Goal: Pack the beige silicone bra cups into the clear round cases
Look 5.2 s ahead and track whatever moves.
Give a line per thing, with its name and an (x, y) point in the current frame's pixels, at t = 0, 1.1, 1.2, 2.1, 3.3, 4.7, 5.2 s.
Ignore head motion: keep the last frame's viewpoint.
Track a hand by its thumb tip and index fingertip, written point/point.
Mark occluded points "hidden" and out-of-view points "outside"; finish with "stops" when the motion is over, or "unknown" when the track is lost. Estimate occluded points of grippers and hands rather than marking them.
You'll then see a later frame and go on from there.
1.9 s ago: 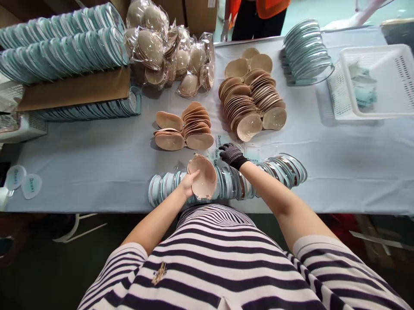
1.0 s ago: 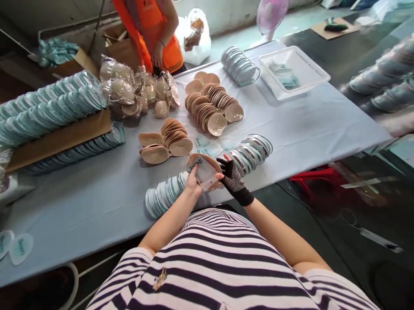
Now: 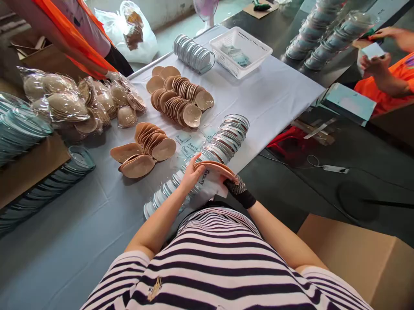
right hand: (222, 176)/(218, 173) (217, 180)/(215, 169) (217, 182)/(215, 170) (211, 171)/(215, 166) unknown

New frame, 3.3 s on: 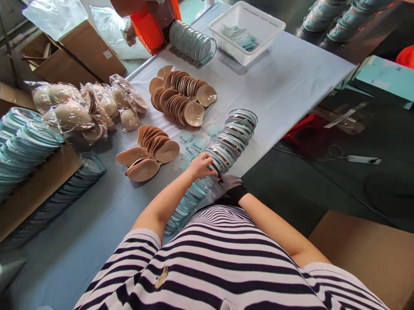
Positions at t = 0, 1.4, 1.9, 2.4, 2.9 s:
beige silicone bra cup pair: (156, 162) (156, 162) (159, 162) (159, 163) (201, 207)
left hand: (216, 173)/(212, 165) (189, 163)/(190, 159) (169, 163)/(167, 157) (155, 169)/(160, 172) (197, 189)/(199, 197)

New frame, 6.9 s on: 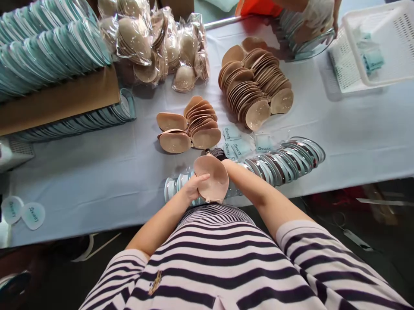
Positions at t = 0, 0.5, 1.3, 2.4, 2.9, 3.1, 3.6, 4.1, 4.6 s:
beige silicone bra cup pair: (212, 178) (209, 165) (232, 179) (229, 210) (232, 232) (224, 240) (206, 242) (216, 233) (210, 242)
small printed sachet: hidden (233, 135) (231, 186) (228, 216) (232, 242) (224, 243) (203, 245) (214, 233) (210, 238)
left hand: (211, 175)/(210, 170) (200, 155)/(211, 155) (227, 174)/(237, 175) (225, 192)/(226, 193) (236, 213)/(239, 208) (228, 225)/(233, 218) (215, 230)/(223, 225) (204, 248)/(213, 210) (207, 225)/(212, 222)

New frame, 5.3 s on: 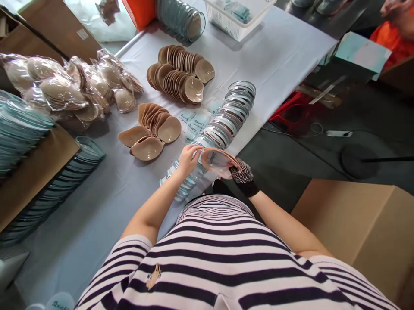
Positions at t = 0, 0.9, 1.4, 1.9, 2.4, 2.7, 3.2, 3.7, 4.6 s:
beige silicone bra cup pair: hidden (234, 150) (229, 155) (223, 156) (218, 158) (212, 155) (214, 154) hidden hidden
left hand: (201, 152)/(204, 150) (209, 152)/(209, 148) (210, 154)/(209, 150) (207, 155)/(209, 151) (209, 160)/(211, 153) (209, 163)/(210, 156) (211, 163)/(212, 157) (210, 161)/(211, 158) (203, 144)/(204, 144)

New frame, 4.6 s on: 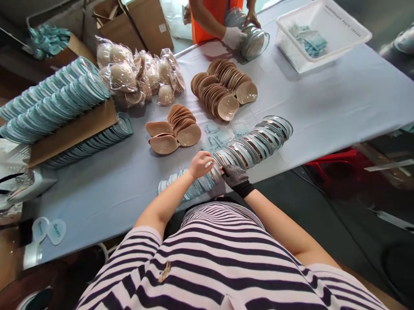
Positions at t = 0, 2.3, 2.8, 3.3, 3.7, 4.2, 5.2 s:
beige silicone bra cup pair: (177, 140) (223, 194) (203, 180) (213, 183) (214, 178) (210, 185) (189, 155)
left hand: (211, 162)/(211, 162) (215, 177)/(208, 180) (208, 174)/(208, 180) (218, 180)/(211, 186) (215, 177)/(219, 179) (210, 172)/(200, 172) (196, 157)/(197, 159)
right hand: (222, 170)/(221, 169) (209, 180)/(212, 180) unknown

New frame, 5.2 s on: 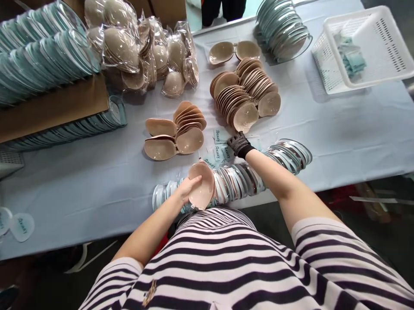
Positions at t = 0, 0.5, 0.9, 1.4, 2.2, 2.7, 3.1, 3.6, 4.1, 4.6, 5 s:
beige silicone bra cup pair: (201, 184) (201, 192) (211, 192) (199, 207) (222, 210) (206, 205) (205, 206) (203, 199) (202, 193) (205, 192) hidden
small printed sachet: hidden (229, 154) (212, 186) (197, 206) hidden hidden hidden hidden hidden hidden hidden
left hand: (203, 176)/(202, 174) (198, 183)/(196, 179) (195, 179)/(204, 177) (189, 193)/(195, 188) (199, 194)/(204, 193) (201, 193)/(199, 194) (202, 193)/(203, 191) (198, 191)/(205, 185) (197, 194)/(210, 183) (199, 198)/(209, 187) (202, 198)/(207, 191)
right hand: (236, 152)/(229, 144) (233, 151)/(232, 147) (218, 183)/(216, 176) unknown

